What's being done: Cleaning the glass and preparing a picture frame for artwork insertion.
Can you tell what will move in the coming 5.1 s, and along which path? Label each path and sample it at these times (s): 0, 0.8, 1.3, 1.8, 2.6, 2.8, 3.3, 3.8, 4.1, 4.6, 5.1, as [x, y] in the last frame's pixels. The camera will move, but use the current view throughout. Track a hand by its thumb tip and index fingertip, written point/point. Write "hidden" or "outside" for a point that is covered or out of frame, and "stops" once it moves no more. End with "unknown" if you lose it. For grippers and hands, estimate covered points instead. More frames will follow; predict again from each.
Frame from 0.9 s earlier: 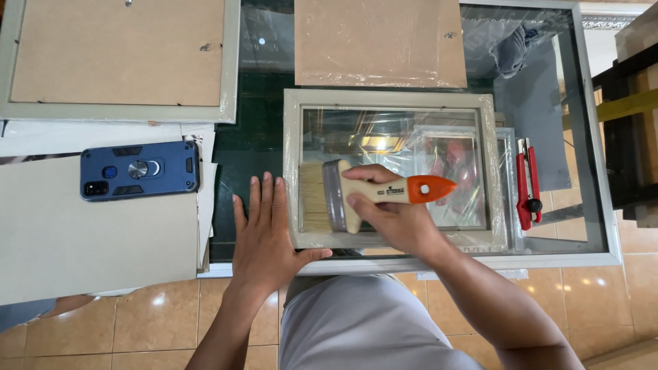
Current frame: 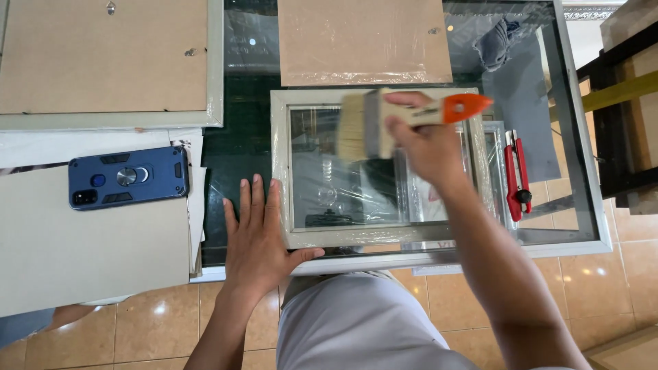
wide paintbrush with orange-tipped handle: [396, 119] [521, 209] [326, 109] [329, 180] [616, 82] [571, 92] [550, 95] stops
tulip print insert sheet with gray back: [84, 238] [84, 238] [84, 238] [84, 238] [84, 238] [84, 238] [73, 238] [73, 239] [69, 238] [60, 258] [104, 243]
left hand: [325, 256]/[271, 182] [324, 256]/[270, 184] [327, 257]/[262, 183] [327, 256]/[265, 185] [328, 256]/[265, 182] [326, 257]/[265, 183] [55, 311]/[65, 314] [55, 291]/[39, 307] [46, 294]/[40, 306] [3, 334]/[21, 328] unknown
right hand: [390, 121]/[388, 104] [515, 204]/[511, 183] [316, 112]/[326, 82] [325, 199]/[298, 174] [625, 66]/[625, 69] [586, 77]/[584, 80] [361, 118]/[365, 93] [161, 215]/[129, 139] [154, 218]/[126, 148] [149, 208]/[127, 147] [251, 199]/[225, 156]

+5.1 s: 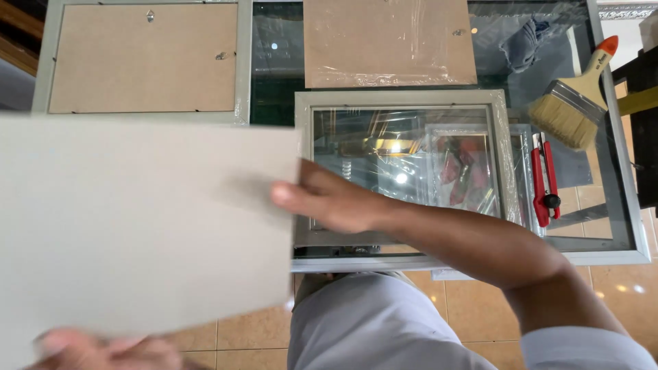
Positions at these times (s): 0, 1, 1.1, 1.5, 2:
tulip print insert sheet with gray back: [139, 228] [416, 197] [426, 194] [394, 170] [396, 168]
right hand: [270, 193]/[248, 154] [515, 186]/[512, 184] [515, 183]/[513, 171] [491, 177]/[518, 144] [420, 183]/[430, 138]

